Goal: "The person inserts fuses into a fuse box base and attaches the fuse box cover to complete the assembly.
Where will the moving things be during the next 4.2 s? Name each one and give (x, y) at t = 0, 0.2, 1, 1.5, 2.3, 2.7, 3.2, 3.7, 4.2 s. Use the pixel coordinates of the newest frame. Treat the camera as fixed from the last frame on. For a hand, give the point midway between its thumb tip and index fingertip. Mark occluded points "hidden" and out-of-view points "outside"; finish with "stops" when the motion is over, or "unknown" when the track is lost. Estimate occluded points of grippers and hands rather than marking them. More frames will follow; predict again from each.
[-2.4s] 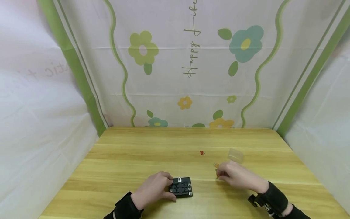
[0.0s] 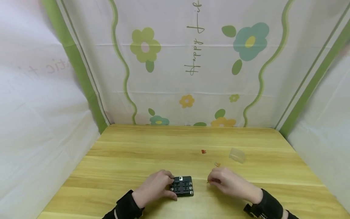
orange blade fuse: (208, 181) (205, 181) (197, 180) (194, 180) (185, 179) (182, 181) (178, 180) (176, 181) (174, 181)
right hand: (210, 185) (207, 186) (198, 185) (194, 182) (185, 184) (183, 186) (179, 185) (177, 185) (175, 186)

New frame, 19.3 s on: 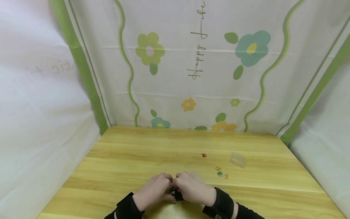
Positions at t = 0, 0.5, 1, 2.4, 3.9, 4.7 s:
right hand: (178, 190) (178, 191) (178, 190) (193, 177) (206, 153) (206, 154)

